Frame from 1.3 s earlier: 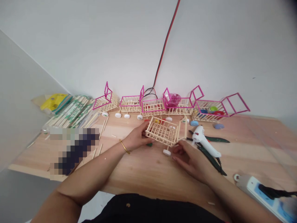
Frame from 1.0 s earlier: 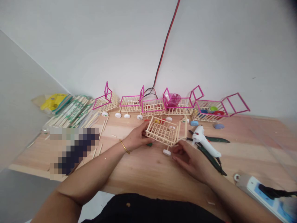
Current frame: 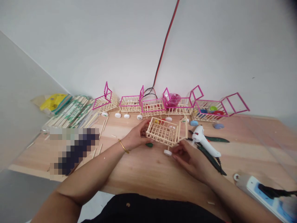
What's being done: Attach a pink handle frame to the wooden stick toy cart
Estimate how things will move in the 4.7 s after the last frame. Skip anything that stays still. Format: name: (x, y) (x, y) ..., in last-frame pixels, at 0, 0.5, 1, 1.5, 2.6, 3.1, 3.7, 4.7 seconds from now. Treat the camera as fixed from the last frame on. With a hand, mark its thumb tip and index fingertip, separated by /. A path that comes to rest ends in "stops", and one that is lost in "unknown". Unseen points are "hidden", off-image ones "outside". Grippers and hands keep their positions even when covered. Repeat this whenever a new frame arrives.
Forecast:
unpainted wooden stick toy cart: (165, 133) (168, 134) (169, 135) (170, 136) (171, 137) (168, 132) (164, 130) (165, 132)
left hand: (155, 142)/(154, 119) (157, 147)/(155, 121) (157, 148)/(156, 122) (159, 147)/(159, 120) (158, 145)/(158, 121) (156, 140)/(154, 119) (151, 135)/(152, 117) (154, 144)/(153, 117)
right hand: (174, 155)/(173, 149) (175, 152)/(177, 150) (175, 153)/(176, 143) (177, 153)/(176, 139) (178, 155)/(177, 139) (176, 155)/(175, 152) (178, 154)/(178, 148) (183, 148)/(185, 155)

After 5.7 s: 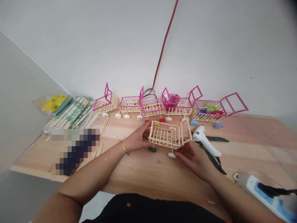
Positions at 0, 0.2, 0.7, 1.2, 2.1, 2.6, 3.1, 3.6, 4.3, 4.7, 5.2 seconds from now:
unpainted wooden stick toy cart: (168, 135) (165, 135) (162, 136) (165, 139) (170, 133) (173, 133) (173, 133) (171, 133) (168, 138) (170, 141) (169, 142)
left hand: (155, 148)/(155, 121) (155, 148)/(157, 121) (152, 137)/(155, 131) (153, 148)/(157, 125) (159, 151)/(157, 124) (158, 148)/(158, 123) (159, 147)/(158, 123) (156, 140)/(155, 126) (159, 153)/(150, 145) (160, 159)/(148, 151) (158, 161)/(158, 140)
right hand: (175, 152)/(178, 150) (178, 153)/(177, 144) (183, 157)/(179, 146) (181, 156)/(179, 144) (176, 150)/(177, 147) (179, 147)/(177, 142) (181, 147)/(178, 140) (179, 148)/(178, 141) (177, 148)/(177, 134) stops

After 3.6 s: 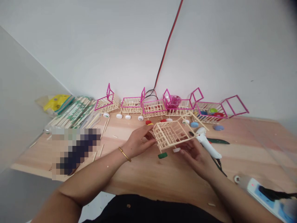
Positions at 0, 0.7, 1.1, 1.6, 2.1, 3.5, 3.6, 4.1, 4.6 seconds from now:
unpainted wooden stick toy cart: (172, 134) (169, 139) (170, 142) (170, 143) stops
left hand: (157, 141)/(156, 127) (160, 154)/(150, 146) (161, 160)/(148, 151) (159, 162)/(159, 141) (159, 162)/(164, 136) (160, 165)/(166, 134) (160, 164)/(166, 135) stops
right hand: (180, 149)/(179, 142) (178, 149)/(178, 135) (179, 148)/(178, 137) (179, 149)/(177, 137) (178, 149)/(177, 137) (178, 151)/(176, 140) stops

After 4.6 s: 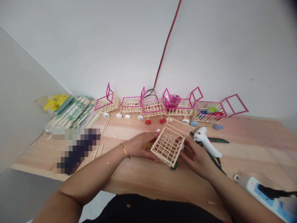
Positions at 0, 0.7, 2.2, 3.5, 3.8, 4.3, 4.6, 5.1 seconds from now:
unpainted wooden stick toy cart: (169, 144) (169, 143) (169, 143) (167, 138) (166, 136) (167, 134) (167, 135) (165, 134)
left hand: (161, 163)/(168, 135) (160, 160)/(167, 136) (160, 164)/(167, 132) (158, 154)/(161, 124) (155, 144)/(156, 120) (151, 142)/(153, 118) (152, 142)/(153, 119) (149, 137)/(151, 119)
right hand: (177, 150)/(176, 140) (178, 150)/(176, 140) (176, 150)/(175, 138) (174, 148)/(174, 137) (171, 147)/(170, 137) (170, 147)/(174, 143) (171, 144)/(173, 140) (171, 148)/(175, 144)

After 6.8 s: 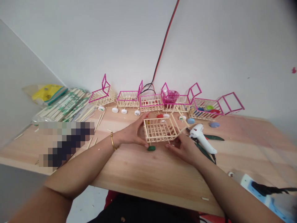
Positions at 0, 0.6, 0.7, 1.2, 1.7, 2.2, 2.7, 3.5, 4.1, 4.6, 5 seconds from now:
left hand: (147, 148)/(151, 111) (149, 150)/(151, 111) (149, 149)/(151, 111) (147, 148)/(152, 113) (149, 149)/(152, 113) (148, 148)/(152, 114) (148, 148)/(152, 114) (150, 148)/(152, 112) (150, 145)/(152, 113) (149, 140)/(151, 113) (150, 141)/(153, 122)
right hand: (166, 144)/(171, 140) (166, 147)/(171, 140) (166, 147)/(171, 141) (166, 147)/(171, 141) (166, 148)/(171, 142) (166, 148)/(172, 142) (166, 148)/(173, 143) (167, 145)/(174, 143) (168, 141)/(169, 132) (167, 143)/(173, 141) (167, 142)/(171, 137)

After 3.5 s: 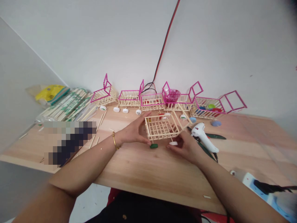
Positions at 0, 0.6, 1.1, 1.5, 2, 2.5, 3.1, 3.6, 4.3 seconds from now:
left hand: (151, 147)/(153, 111) (151, 144)/(153, 112) (150, 139)/(152, 112) (152, 139)/(155, 121) (151, 134)/(153, 123) (153, 138)/(154, 126) (150, 124)/(151, 127) (151, 126)/(148, 131) (146, 117)/(145, 121)
right hand: (168, 144)/(175, 142) (170, 140)/(170, 131) (168, 142)/(174, 140) (169, 141)/(172, 136) (169, 141)/(170, 133) (169, 139)/(169, 132) (171, 138)/(168, 131) (171, 139)/(168, 132) (171, 139)/(168, 134)

